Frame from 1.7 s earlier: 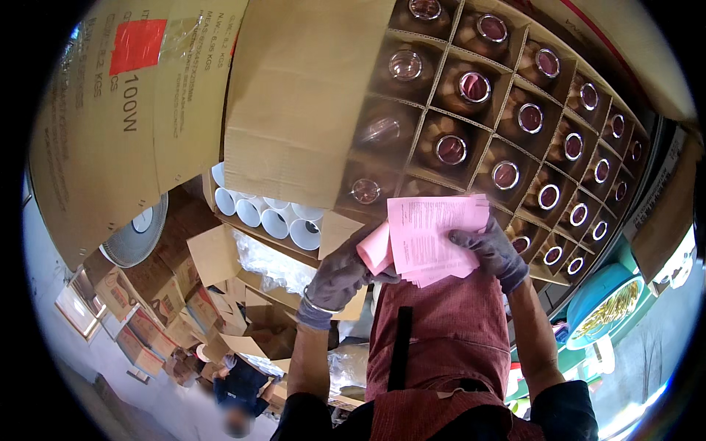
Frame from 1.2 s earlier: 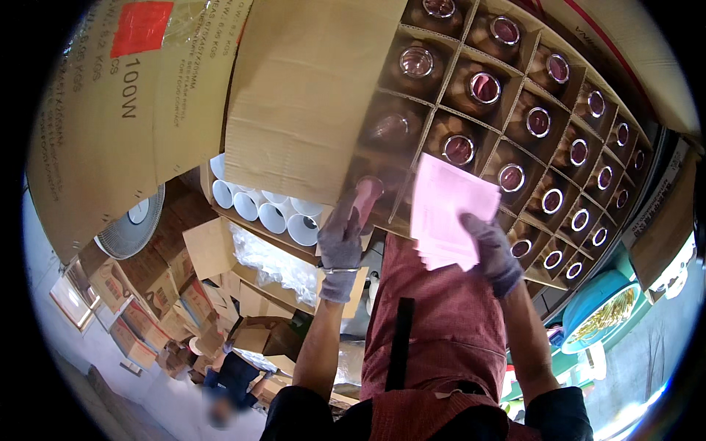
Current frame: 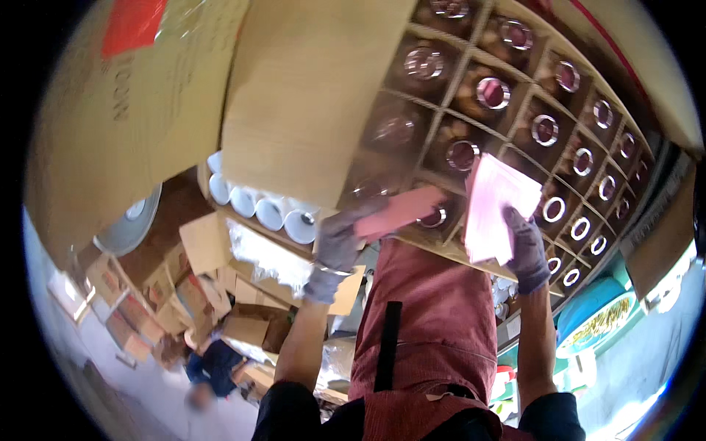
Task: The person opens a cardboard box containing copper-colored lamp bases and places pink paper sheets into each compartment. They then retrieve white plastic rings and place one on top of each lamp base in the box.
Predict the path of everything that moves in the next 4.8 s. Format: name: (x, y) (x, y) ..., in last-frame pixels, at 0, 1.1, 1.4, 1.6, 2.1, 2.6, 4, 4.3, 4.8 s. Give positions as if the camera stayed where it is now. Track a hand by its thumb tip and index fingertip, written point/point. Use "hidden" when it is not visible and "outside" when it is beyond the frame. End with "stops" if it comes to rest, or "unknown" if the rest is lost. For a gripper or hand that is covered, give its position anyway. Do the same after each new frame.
stack of pink paper sheets: (499, 207) (495, 204) (511, 189) (488, 204) (486, 190) (525, 171) (513, 161) (509, 156) (501, 153)
pink paper sheet: (399, 211) (400, 162) (400, 148) hidden hidden hidden hidden hidden hidden
pink paper sheet: hidden hidden hidden hidden hidden (422, 157) (419, 69) hidden hidden
left hand: (370, 224)/(381, 207) (428, 221)/(437, 203) (378, 169)/(380, 149) (398, 142)/(401, 115) (438, 170)/(426, 143) (385, 160)/(394, 139) (400, 72)/(407, 57) (463, 81)/(447, 32) (488, 128)/(477, 107)
right hand: (507, 215)/(498, 205) (516, 222)/(508, 192) (521, 214)/(520, 193) (502, 210)/(500, 195) (495, 201)/(489, 190) (509, 204)/(513, 180) (514, 193)/(516, 170) (513, 182)/(513, 164) (515, 168)/(510, 155)

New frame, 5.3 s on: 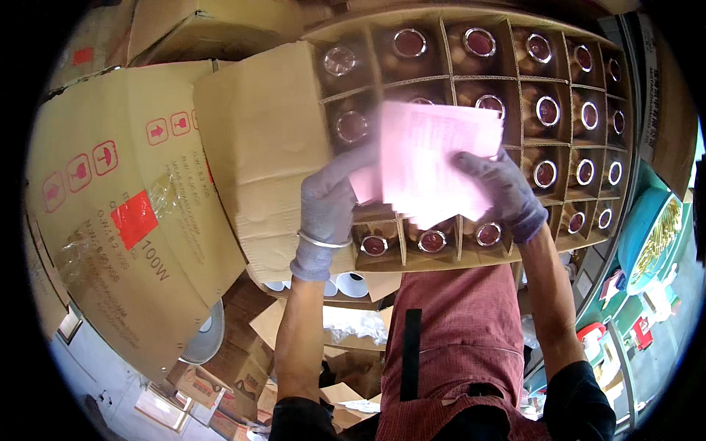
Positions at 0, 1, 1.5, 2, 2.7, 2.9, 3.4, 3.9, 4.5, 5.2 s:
stack of pink paper sheets: (439, 160) (483, 163) (579, 251) (588, 318) (602, 300) (602, 298) (609, 295) stops
blue tape dispenser: hidden hidden hidden (631, 290) (631, 290) (628, 272) (622, 269) (631, 277) (613, 283) (613, 283)
left hand: (356, 174)/(367, 146) (377, 81)/(343, 45) (468, 126)/(465, 87) (588, 186)/(608, 169) (618, 305)/(623, 302) (615, 275)/(623, 271) (623, 277)/(624, 269) (615, 293)/(621, 288) (581, 195)/(598, 190) (579, 209)/(592, 203)
right hand: (466, 160)/(456, 143) (501, 174)/(491, 165) (577, 265)/(572, 255) (581, 325)/(579, 321) (598, 301)/(597, 298) (597, 301)/(593, 299) (605, 296)/(603, 298) (585, 309)/(586, 312) (596, 289)/(597, 297) (688, 206)/(700, 195)

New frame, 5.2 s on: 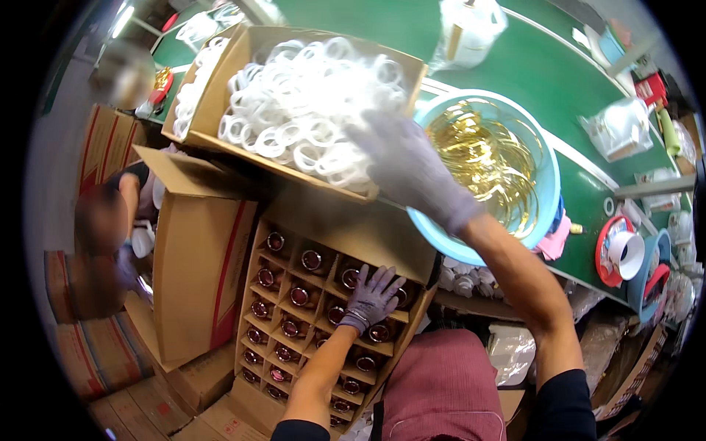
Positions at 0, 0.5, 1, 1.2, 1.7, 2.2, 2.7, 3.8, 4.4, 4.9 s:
bunch of white plastic rings: hidden hidden hidden (332, 111) (342, 73) (340, 109) (330, 131) (296, 345) (306, 346) (306, 346)
left hand: (395, 300)/(400, 279) (405, 300)/(411, 277) (404, 296)/(411, 275) (405, 295)/(411, 273) (408, 290)/(412, 267) (375, 350)/(354, 339) (328, 340)/(309, 330) (246, 370)/(250, 369) (259, 371)/(245, 361) (263, 371)/(249, 362)
right hand: (382, 167)/(358, 138) (318, 138)/(289, 106) (335, 152)/(312, 130) (324, 121)/(308, 114) (328, 93)/(320, 87) (321, 125)/(314, 106) (289, 126)/(286, 119) (308, 373)/(288, 365) (320, 388)/(314, 380) (328, 388)/(324, 379)

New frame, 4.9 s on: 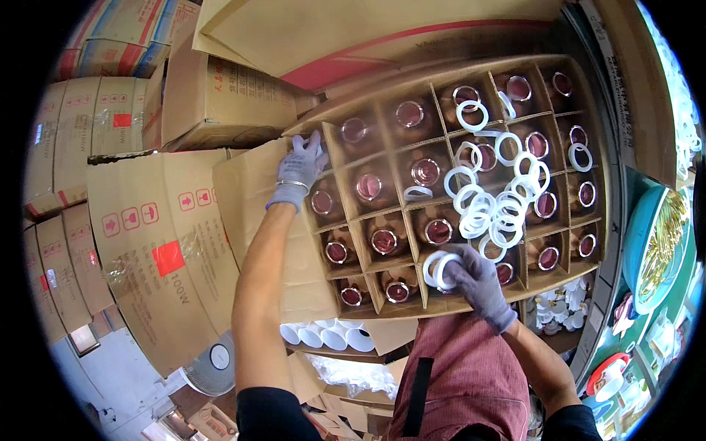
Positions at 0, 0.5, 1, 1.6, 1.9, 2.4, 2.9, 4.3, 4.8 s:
white plastic ring: (437, 269) (432, 240) (354, 130) stops
white plastic ring: (448, 272) (447, 243) (457, 231) (552, 88) (553, 84) (555, 83) (557, 85) stops
white plastic ring: (472, 116) (472, 116) (472, 116) (472, 116) (467, 117) (401, 113) (403, 115) (409, 114) (409, 114)
white plastic ring: (506, 105) (506, 105) (506, 105) (506, 105) (506, 105) (506, 105) (506, 105) (504, 87) (519, 88)
left hand: (318, 161)/(313, 136) (421, 231)/(424, 231) (352, 143)/(351, 131) (354, 151)/(348, 130) (457, 135)/(461, 114) (404, 130)/(398, 118) (407, 130)/(397, 102) (497, 84)/(488, 74) (527, 114)/(513, 98)
right hand: (447, 267)/(445, 251) (453, 234)/(446, 217) (470, 238)/(470, 198) (566, 88)/(563, 79) (561, 81)/(561, 74) (565, 83)/(561, 74) (564, 79)/(561, 72) (539, 184)/(543, 160) (545, 188)/(547, 165)

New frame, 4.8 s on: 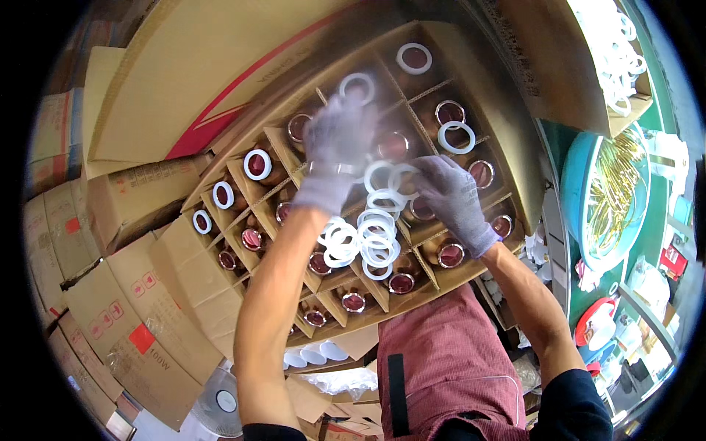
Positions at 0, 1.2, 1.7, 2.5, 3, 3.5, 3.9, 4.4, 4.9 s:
white plastic ring: hidden (250, 274) (260, 229) (254, 237) stops
white plastic ring: (406, 182) (486, 161) (493, 162) (479, 175) stops
white plastic ring: hidden hidden hidden hidden hidden (408, 253) (448, 259) (457, 251) (452, 254)
white plastic ring: hidden (377, 266) (377, 266) (377, 266) (377, 266) (377, 266) (377, 266) (377, 266) (380, 287)
left hand: (373, 115)/(357, 101) (244, 281)/(241, 273) (259, 234)/(251, 224) (295, 230)/(286, 222) (330, 271)/(325, 263) (329, 269)/(329, 242) (336, 270)/(335, 240) (338, 281)/(330, 260) (378, 299)/(381, 289)
right hand: (421, 187)/(416, 162) (483, 176)/(479, 150) (488, 174)/(482, 148) (473, 192)/(471, 164) (353, 255)/(350, 244) (416, 274)/(419, 254) (462, 260)/(464, 245) (467, 249)/(471, 238) (458, 261)/(466, 239)

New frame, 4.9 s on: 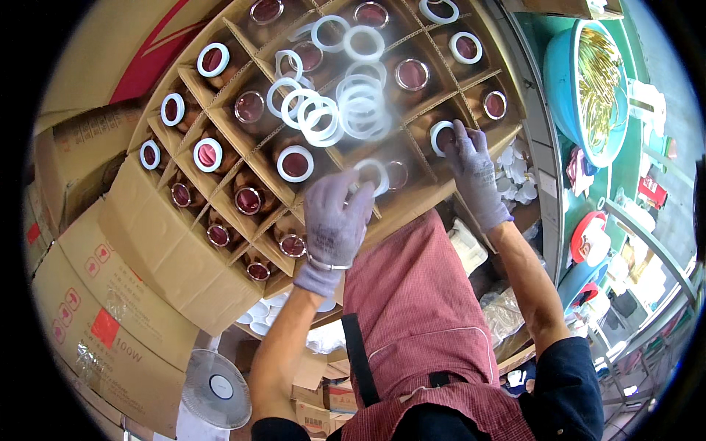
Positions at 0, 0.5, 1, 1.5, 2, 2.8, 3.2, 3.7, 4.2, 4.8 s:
white plastic ring: (370, 178) (389, 175) (391, 182) stops
white plastic ring: hidden hidden hidden hidden hidden hidden (308, 120) (202, 181) (181, 200) (167, 202)
small bunch of white plastic rings: hidden hidden hidden hidden hidden hidden (357, 120) (382, 121) (388, 135) (376, 137)
left hand: (367, 203)/(369, 185) (390, 193)/(389, 179) (387, 199)/(387, 180) (396, 197)/(394, 170) (396, 197)/(405, 164) (377, 168)/(373, 145) (359, 153)/(355, 136) (194, 194)/(203, 188) (179, 204)/(172, 203) (317, 180)/(312, 176)
right hand: (450, 149)/(457, 122) (440, 157)/(431, 127) (456, 156)/(428, 137) (449, 154)/(434, 132) (442, 159)/(432, 135) (407, 181)/(406, 161) (373, 128)/(376, 115) (408, 122)/(397, 101) (420, 134)/(413, 120) (403, 138)/(399, 128)

